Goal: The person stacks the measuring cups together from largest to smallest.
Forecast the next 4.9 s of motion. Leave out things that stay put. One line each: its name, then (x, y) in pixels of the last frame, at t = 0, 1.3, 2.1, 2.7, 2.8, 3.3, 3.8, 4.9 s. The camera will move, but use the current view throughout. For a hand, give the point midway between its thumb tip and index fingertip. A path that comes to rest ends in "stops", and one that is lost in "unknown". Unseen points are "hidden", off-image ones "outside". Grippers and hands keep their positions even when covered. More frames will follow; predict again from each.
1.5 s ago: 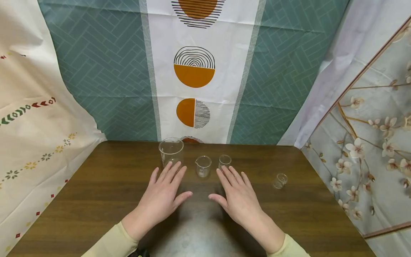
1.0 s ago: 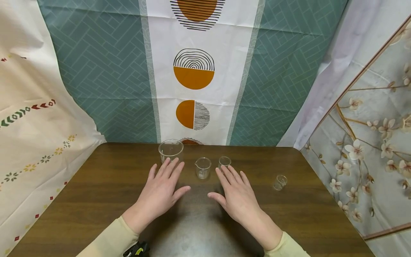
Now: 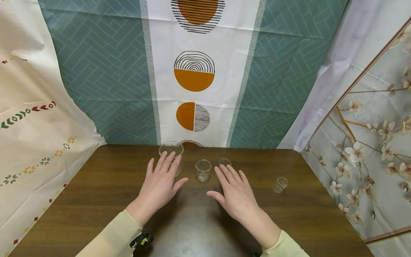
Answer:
large glass beaker: (171, 157) (171, 157) (171, 157) (172, 158) (172, 158) (172, 162) (173, 166) (174, 169)
right hand: (210, 181) (209, 180) (205, 177) (204, 177) (204, 177) (203, 177) (202, 177) (198, 174)

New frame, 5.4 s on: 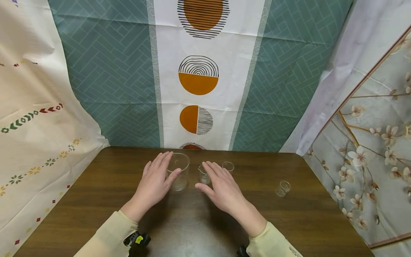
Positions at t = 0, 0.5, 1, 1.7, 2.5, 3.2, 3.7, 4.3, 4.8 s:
large glass beaker: (178, 171) (178, 171) (178, 172) (184, 176) (187, 182) (192, 190) (197, 193) (200, 197) (203, 199)
left hand: (174, 162) (172, 160) (171, 162) (178, 165) (180, 170) (187, 174) (192, 180) (195, 188) (199, 192)

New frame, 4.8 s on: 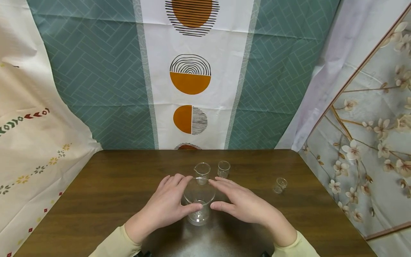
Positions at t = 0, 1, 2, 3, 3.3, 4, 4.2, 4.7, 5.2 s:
right hand: (208, 193) (210, 193) (209, 193) (209, 193) (209, 193) (208, 193) (208, 192) (209, 189) (210, 181)

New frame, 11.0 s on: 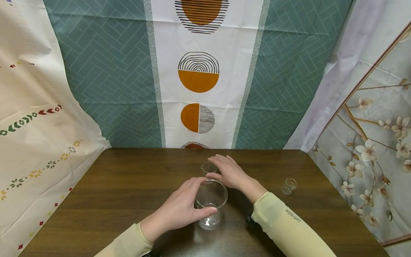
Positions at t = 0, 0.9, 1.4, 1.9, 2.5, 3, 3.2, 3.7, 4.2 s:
medium glass beaker with spout: (209, 171) (209, 172) (210, 173) (214, 173) (218, 172) (221, 171) (223, 171) (225, 170) (226, 168)

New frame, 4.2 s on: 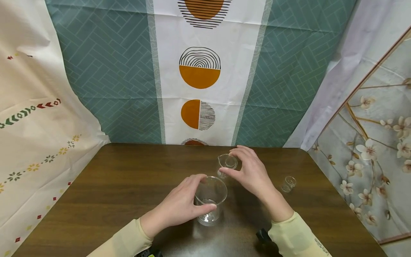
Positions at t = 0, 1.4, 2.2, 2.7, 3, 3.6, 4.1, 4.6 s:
medium glass beaker with spout: (227, 166) (227, 165) (224, 170) (220, 175) (219, 176) (216, 182) (215, 185) (214, 188)
right hand: (223, 164) (224, 164) (220, 168) (216, 173) (215, 176) (212, 180) (210, 185) (210, 188)

